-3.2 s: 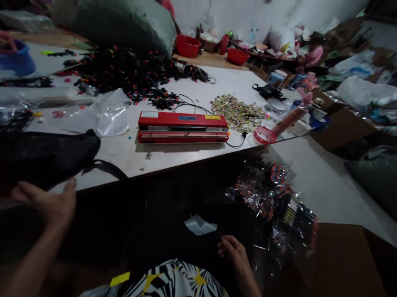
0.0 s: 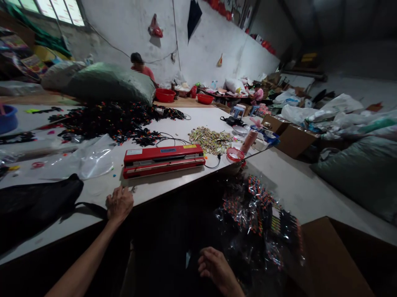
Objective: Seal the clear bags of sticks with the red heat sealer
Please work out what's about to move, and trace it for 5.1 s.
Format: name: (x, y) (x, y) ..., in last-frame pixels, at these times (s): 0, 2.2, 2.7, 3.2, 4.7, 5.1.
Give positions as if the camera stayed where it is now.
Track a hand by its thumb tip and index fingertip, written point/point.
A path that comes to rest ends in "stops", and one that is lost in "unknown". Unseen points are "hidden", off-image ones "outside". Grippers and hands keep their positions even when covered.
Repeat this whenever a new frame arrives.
white power socket block: (158, 110) (158, 110) (157, 110) (159, 109) (142, 110) (144, 109)
black plug with cord: (219, 156) (172, 112) (165, 110) (164, 112) (145, 110) (148, 111)
left hand: (130, 192)/(129, 190) (154, 144)/(158, 136) (146, 137)/(146, 130) (144, 137)/(146, 131) (131, 104)/(143, 110) (136, 102)/(144, 112)
right hand: (205, 250)/(203, 253) (173, 112)/(171, 114) (158, 107)/(162, 109) (155, 109)/(161, 110) (146, 98)/(146, 105) (145, 96)/(145, 103)

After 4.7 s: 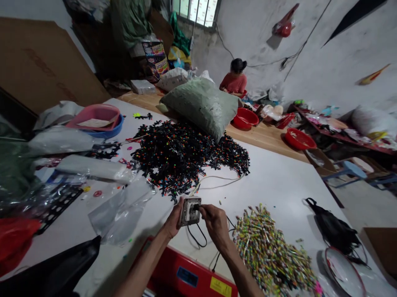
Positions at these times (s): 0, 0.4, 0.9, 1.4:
white power socket block: (190, 211) (194, 216) (189, 213) (177, 212)
black plug with cord: (195, 210) (198, 215) (192, 214) (178, 211)
left hand: (184, 196)/(195, 199) (188, 202)/(193, 205) (187, 201)/(187, 205) (172, 199)/(172, 200)
right hand: (202, 207)/(198, 209) (202, 205)/(199, 211) (196, 207)/(197, 198) (201, 241)/(198, 230)

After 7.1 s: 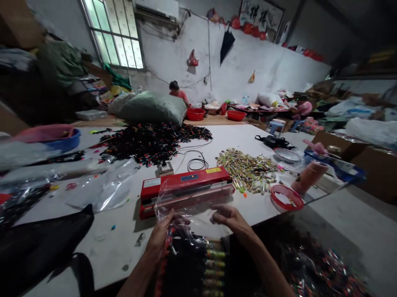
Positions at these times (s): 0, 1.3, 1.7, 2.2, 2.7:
clear bag of sticks: (194, 260) (196, 239) (201, 230) (206, 233) (201, 230)
right hand: (220, 217)/(214, 211) (212, 194)/(212, 202) (216, 189)/(218, 193) (213, 169)/(211, 170) (181, 196)/(190, 199)

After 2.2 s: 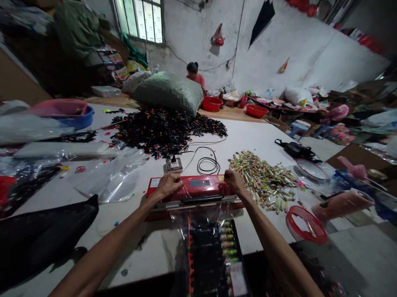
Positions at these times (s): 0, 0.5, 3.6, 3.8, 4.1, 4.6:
red heat sealer: (195, 195) (197, 193) (337, 260) stops
clear bag of sticks: (212, 254) (206, 249) (292, 192) (288, 194) stops
left hand: (182, 183)/(179, 188) (183, 185)/(182, 179) (315, 231)/(316, 204) (312, 261)/(326, 242) outside/(300, 292) outside/(370, 293)
right hand: (228, 178)/(225, 178) (189, 204)/(197, 208) outside outside outside unknown

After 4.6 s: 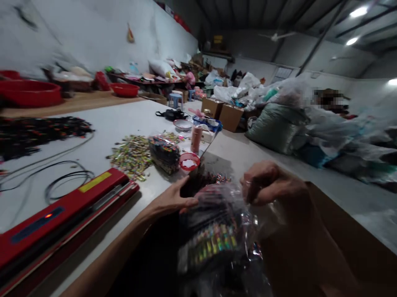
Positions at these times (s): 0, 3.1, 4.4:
red heat sealer: (65, 227) (65, 227) (50, 238)
clear bag of sticks: (211, 239) outside (100, 277)
left hand: (196, 202)/(193, 177) outside outside
right hand: (256, 207)/(251, 204) (109, 207)/(119, 210) (105, 189)/(107, 188)

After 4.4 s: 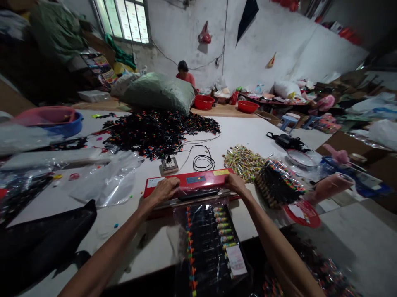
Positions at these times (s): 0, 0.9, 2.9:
clear bag of sticks: (210, 246) (205, 247) (229, 246)
left hand: (177, 186)/(176, 189) (180, 175)/(180, 179) (216, 254)/(211, 224)
right hand: (226, 183)/(226, 182) (190, 196)/(196, 198) (258, 237)/(251, 243)

